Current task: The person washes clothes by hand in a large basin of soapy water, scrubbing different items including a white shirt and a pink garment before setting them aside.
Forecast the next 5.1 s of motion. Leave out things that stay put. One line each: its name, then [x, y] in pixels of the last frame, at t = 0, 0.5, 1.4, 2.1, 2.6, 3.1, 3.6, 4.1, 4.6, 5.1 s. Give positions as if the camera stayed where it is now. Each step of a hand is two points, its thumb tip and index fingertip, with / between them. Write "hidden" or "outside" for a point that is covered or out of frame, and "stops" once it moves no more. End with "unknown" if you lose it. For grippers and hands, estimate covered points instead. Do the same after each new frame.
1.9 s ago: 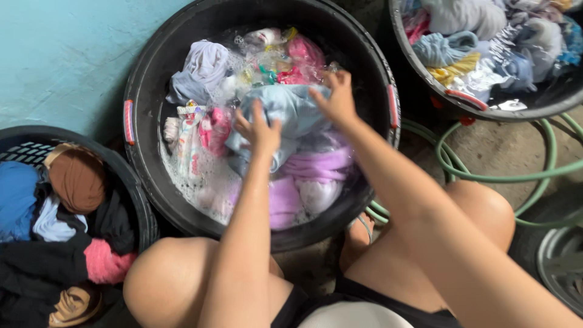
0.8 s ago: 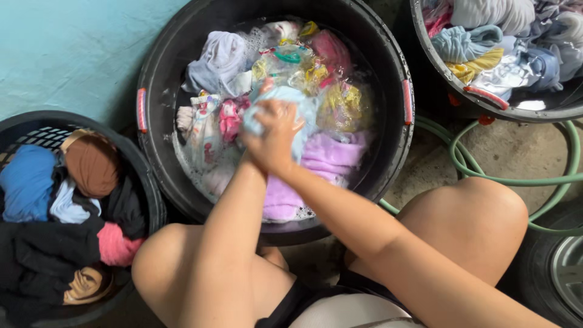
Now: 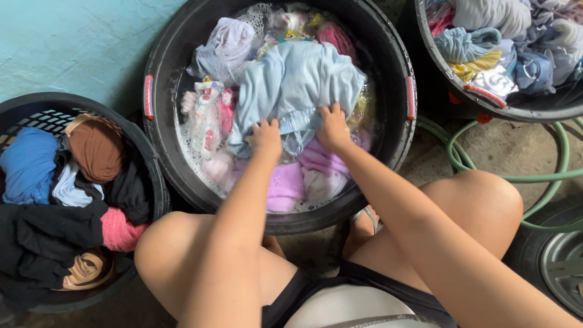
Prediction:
light blue shorts: [296, 91] [296, 84] [289, 113] [289, 117] [277, 107] [302, 85] [324, 117] [334, 121] [294, 74] [276, 119]
left hand: [280, 144]/[275, 125] [241, 86]/[253, 85] [247, 114]/[233, 99] [271, 147]/[262, 132] [214, 83]/[212, 68] [290, 11]/[298, 2] [313, 142]/[284, 107] [315, 152]/[287, 119] [306, 102]/[270, 69] [315, 130]/[342, 104]
right hand: [317, 132]/[319, 114] [323, 95]/[328, 83] [338, 89]/[328, 81] [319, 118]/[314, 96] [344, 48]/[356, 48] [302, 37]/outside [301, 122]/[309, 107] [295, 128]/[307, 112] [292, 72]/[287, 45] [314, 92]/[301, 102]

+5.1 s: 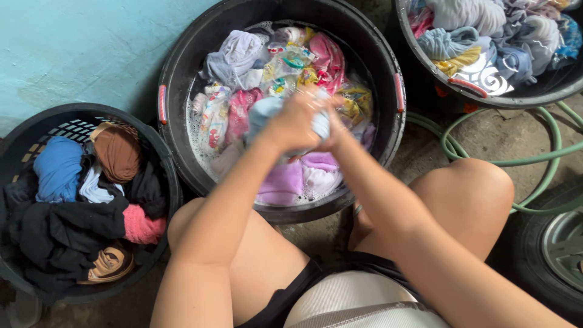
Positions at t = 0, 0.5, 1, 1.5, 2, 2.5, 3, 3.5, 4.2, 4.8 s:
light blue shorts: [282, 118] [283, 82] [256, 101] [301, 144] [345, 114] [499, 48] [488, 46] stops
red-pink patterned garment: [327, 60] [327, 60] [327, 60] [327, 60] [327, 60] [327, 60] [327, 60] [327, 60] [338, 51] [299, 100]
left hand: [318, 127]/[341, 102] [276, 98]/[272, 55] [262, 73]/[291, 73] [327, 126]/[323, 136] [305, 88]/[337, 107] [448, 38]/[435, 41] [346, 95]/[342, 90] [307, 116]/[302, 118] outside/[337, 6] [287, 77]/[297, 81]
right hand: [316, 96]/[305, 107] [315, 67]/[298, 69] [262, 112]/[268, 93] [289, 190]/[290, 183] [354, 96]/[360, 96] [525, 67]/[504, 59] [405, 49]/[409, 39] [334, 119]/[323, 102] [351, 71]/[329, 74] [302, 77]/[309, 78]

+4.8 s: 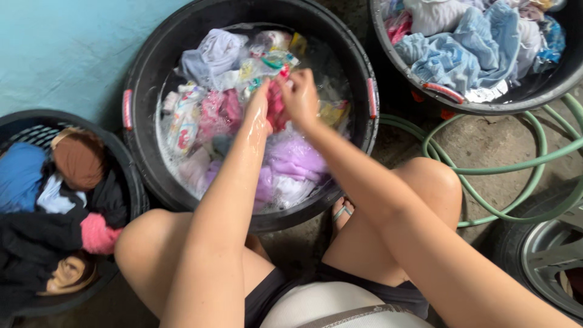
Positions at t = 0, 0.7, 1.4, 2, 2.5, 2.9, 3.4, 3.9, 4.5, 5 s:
red-pink patterned garment: [277, 102] [301, 82] [295, 141] [287, 121] [308, 66] [295, 117] [307, 67] [295, 107] [276, 107] [288, 108]
left hand: [266, 79]/[277, 83] [278, 84]/[266, 85] [285, 147]/[283, 142] [251, 119]/[249, 115] [250, 35]/[257, 22] [295, 86]/[287, 53] [303, 114]/[289, 99] [299, 110]/[283, 86] [244, 109]/[264, 95] [267, 110]/[280, 99]
right hand: [278, 79]/[285, 80] [320, 51]/[311, 50] [304, 123]/[301, 119] [319, 131]/[318, 102] [321, 22]/[330, 20] [298, 109]/[304, 105] [313, 31]/[316, 30] [297, 134]/[295, 100] [277, 124]/[286, 94] [301, 74]/[296, 91]

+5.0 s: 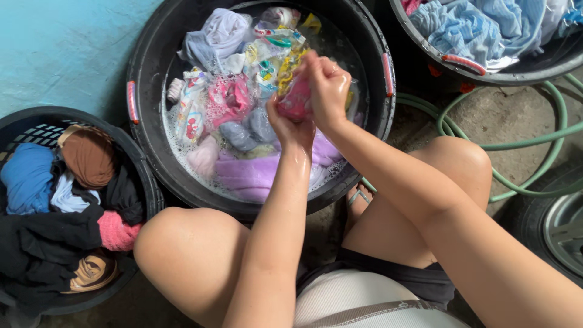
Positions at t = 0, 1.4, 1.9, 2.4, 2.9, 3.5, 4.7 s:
red-pink patterned garment: [297, 96] [478, 23] stops
yellow patterned garment: [352, 96] [348, 106] [325, 102] [292, 98] [288, 101] [271, 96] [304, 114]
left hand: [273, 98]/[286, 86] [341, 96]/[338, 74] [326, 60]/[318, 66] [274, 65]/[301, 76] [264, 66]/[254, 78] [278, 137]/[280, 133] [291, 127]/[285, 119]
right hand: [309, 57]/[304, 76] [402, 41]/[419, 29] [343, 75]/[328, 81] [277, 101]/[288, 90] [318, 68]/[318, 82] [307, 121]/[310, 119] [312, 128]/[306, 113]

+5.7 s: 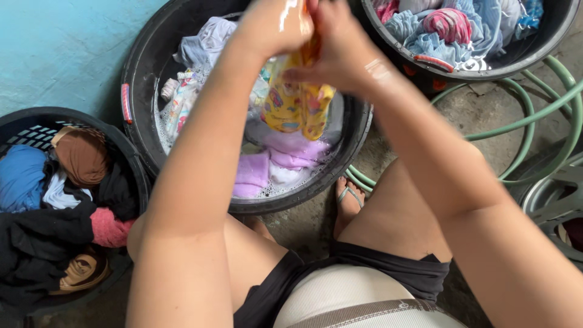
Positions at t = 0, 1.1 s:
left hand: [303, 18]/[305, 11] [300, 101]/[307, 73]
right hand: [302, 71]/[306, 26] [302, 74]/[297, 96]

